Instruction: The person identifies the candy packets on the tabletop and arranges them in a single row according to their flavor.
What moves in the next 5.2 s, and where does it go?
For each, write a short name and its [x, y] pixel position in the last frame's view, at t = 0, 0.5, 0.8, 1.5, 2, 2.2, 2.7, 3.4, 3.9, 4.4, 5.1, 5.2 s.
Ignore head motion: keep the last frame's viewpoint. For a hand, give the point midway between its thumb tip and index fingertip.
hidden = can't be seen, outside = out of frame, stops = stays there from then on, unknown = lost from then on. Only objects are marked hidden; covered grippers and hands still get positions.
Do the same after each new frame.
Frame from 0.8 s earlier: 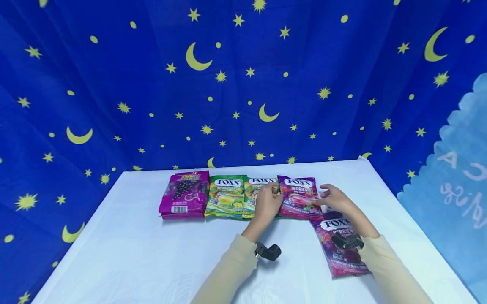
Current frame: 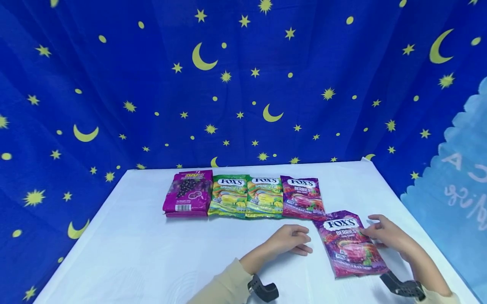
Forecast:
purple Fox's Berries candy packet: [349, 244] [346, 250] [343, 257] [323, 263] [298, 240] [291, 225] [280, 207] [279, 204] [280, 204] [281, 204] [300, 208] [305, 207]
left hand: [308, 236] [319, 242] [318, 245] [300, 252] [278, 229] [270, 215] [259, 197] [258, 195] [259, 195] [259, 196] [279, 204] [284, 203]

